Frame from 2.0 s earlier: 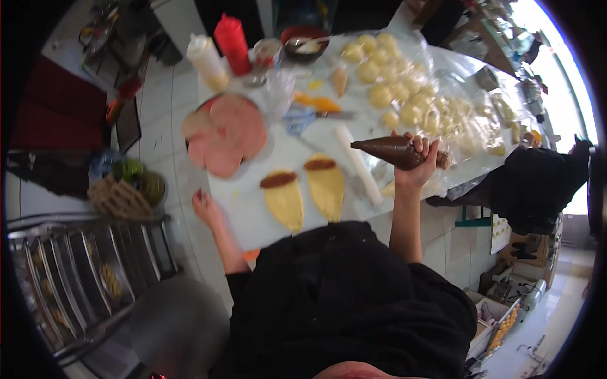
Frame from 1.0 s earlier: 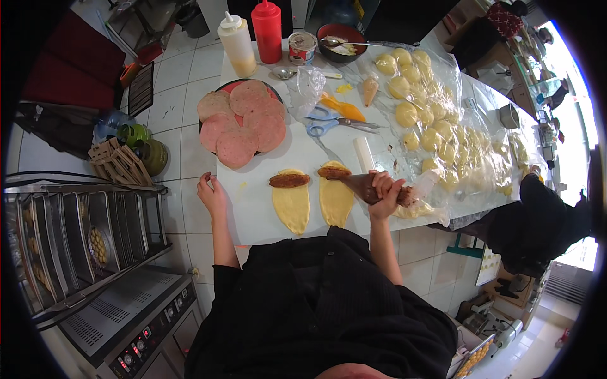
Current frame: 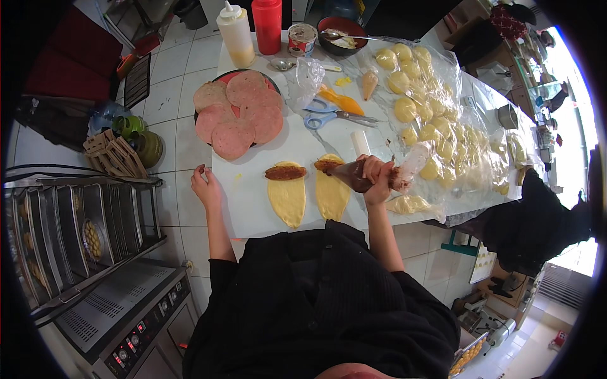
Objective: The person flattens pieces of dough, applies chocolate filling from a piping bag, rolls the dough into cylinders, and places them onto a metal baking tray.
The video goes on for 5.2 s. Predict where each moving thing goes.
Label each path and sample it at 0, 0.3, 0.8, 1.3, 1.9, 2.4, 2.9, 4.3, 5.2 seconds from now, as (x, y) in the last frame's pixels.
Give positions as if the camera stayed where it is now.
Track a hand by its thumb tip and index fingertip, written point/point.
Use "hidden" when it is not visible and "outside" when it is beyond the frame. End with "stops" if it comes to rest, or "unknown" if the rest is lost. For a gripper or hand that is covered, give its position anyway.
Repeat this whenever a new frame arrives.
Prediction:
chocolate piping bag: (359, 175) (370, 174) (365, 169) (357, 167) (386, 169) (385, 161) (301, 170) (306, 167) (302, 163)
right hand: (394, 162)/(376, 181) (405, 160)/(389, 179) (397, 153)/(383, 172) (387, 147)/(376, 168) (428, 155)/(411, 170) (430, 146)/(415, 156) (319, 135)/(319, 161) (308, 145)/(324, 160) (309, 143)/(316, 154)

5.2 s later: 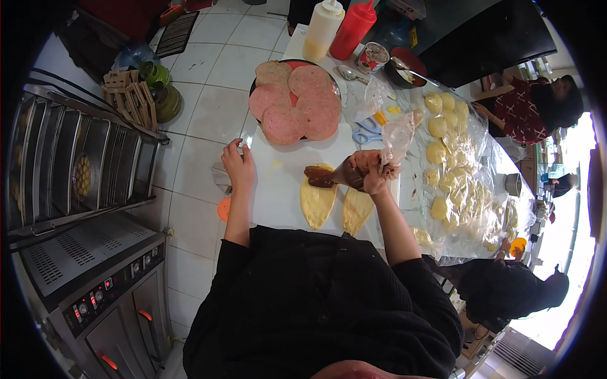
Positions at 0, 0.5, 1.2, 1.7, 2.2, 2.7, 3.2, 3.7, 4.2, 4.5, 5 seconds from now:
chocolate piping bag: (353, 172) (361, 187) (428, 197) (450, 188) (410, 181) (400, 180) (411, 181) (344, 162) (353, 163) (370, 161) (414, 171)
right hand: (367, 156)/(366, 168) (388, 166)/(381, 182) (450, 193)/(439, 181) (466, 177)/(454, 172) (423, 172)/(427, 169) (401, 174)/(416, 175) (409, 173)/(428, 174) (337, 156)/(352, 148) (340, 159)/(351, 152) (357, 160)/(371, 150) (420, 159)/(420, 154)

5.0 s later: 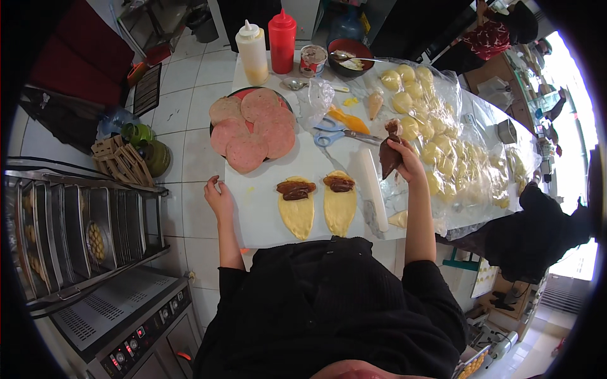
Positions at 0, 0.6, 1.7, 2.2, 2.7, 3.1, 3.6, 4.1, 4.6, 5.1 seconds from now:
yellow dough piece with filling: (340, 202) (340, 202) (340, 206) (343, 209) (343, 215) stops
left hand: (220, 182)/(216, 176) (219, 183)/(215, 177) (314, 248)/(332, 232) (309, 251)/(325, 234) (281, 256)/(294, 235) (282, 203)/(286, 185) (285, 175)/(288, 170) (287, 181)/(290, 171) (287, 210)/(292, 203) (292, 209)/(293, 192)
right hand: (390, 141)/(390, 136) (376, 153)/(387, 148) (355, 252)/(347, 231) (348, 251)/(337, 234) (322, 250)/(307, 236) (321, 199)/(314, 184) (304, 183)/(298, 173) (305, 183)/(297, 173) (313, 212)/(306, 206) (307, 208)/(302, 192)

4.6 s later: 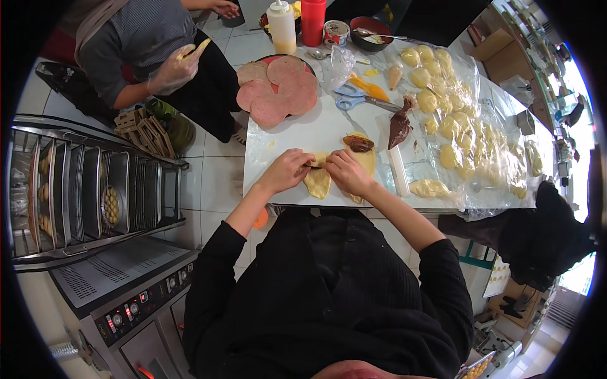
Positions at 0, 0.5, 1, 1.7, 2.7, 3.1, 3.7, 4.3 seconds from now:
yellow dough piece with filling: (318, 171) (318, 168) (319, 169) (318, 179) (317, 182) (319, 182) stops
yellow dough piece with filling: (361, 159) (361, 159) (361, 159) (361, 159) (361, 159) (361, 159) (359, 166) (363, 173)
left hand: (306, 167)/(312, 159) (311, 168)/(313, 151) (311, 171)/(313, 155) (299, 180)/(307, 175) (307, 190)/(311, 168) (310, 185)/(314, 167) (347, 137)/(352, 132) (348, 159)/(353, 152)
right hand: (332, 171)/(326, 165) (326, 166)/(322, 149) (327, 172)/(321, 154) (337, 185)/(326, 176) (330, 191)/(332, 177) (344, 174)/(346, 161) (365, 140)/(362, 134) (372, 160)/(364, 153)

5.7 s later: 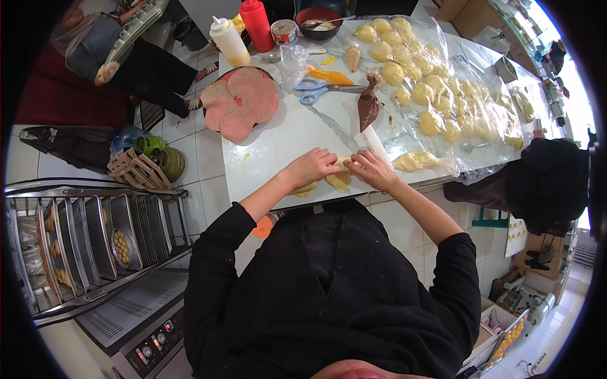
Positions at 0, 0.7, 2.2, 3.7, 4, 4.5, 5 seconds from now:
yellow dough piece with filling: (342, 170) (341, 174) (341, 156) (333, 154) (336, 154) (333, 151) (334, 150)
left hand: (326, 171)/(333, 168) (329, 182)/(331, 165) (338, 156)/(348, 139) (329, 162)/(339, 137) (329, 165)/(337, 146) (316, 169)/(318, 141) (297, 200)/(296, 176)
right hand: (358, 173)/(347, 163) (347, 181)/(344, 161) (375, 143)/(360, 136) (351, 154)/(344, 143) (343, 166)/(334, 149) (357, 149)/(344, 148) (309, 196)/(297, 183)

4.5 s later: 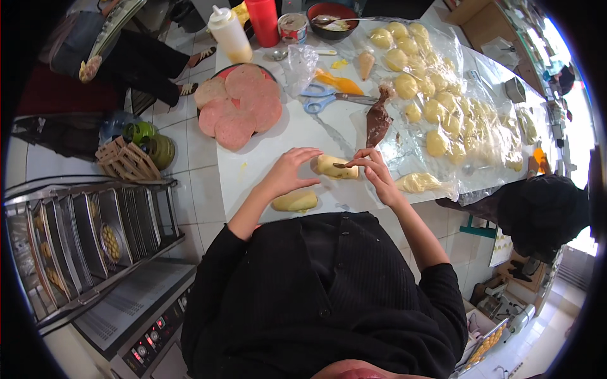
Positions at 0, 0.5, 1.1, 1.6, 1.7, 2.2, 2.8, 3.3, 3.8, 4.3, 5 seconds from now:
yellow dough piece with filling: (295, 201) (292, 204) (294, 204) (289, 207) (288, 210) (313, 233) (369, 271) (376, 261) (326, 257) (276, 243) (276, 233)
metal baking tray: hidden hidden hidden hidden hidden hidden (321, 214) (303, 202) (307, 238) (302, 244) (306, 240)
left hand: (316, 184)/(321, 155) (295, 213)/(294, 189) (295, 215)/(295, 189) (289, 214)/(290, 195) (290, 216)/(291, 198) (305, 237)/(295, 215) (356, 281)/(352, 265) (292, 197)/(286, 192) (311, 263)/(305, 256) (320, 278)/(316, 270) (321, 278)/(318, 271)
right hand: (364, 173)/(349, 167) (309, 214)/(296, 200) (347, 205)/(342, 188) (307, 213)/(298, 191) (307, 217)/(299, 197) (319, 243)/(320, 223) (364, 274)/(365, 260) (372, 264)/(373, 254) (331, 257)/(332, 246) (282, 239)/(287, 227) (286, 230)/(287, 213)

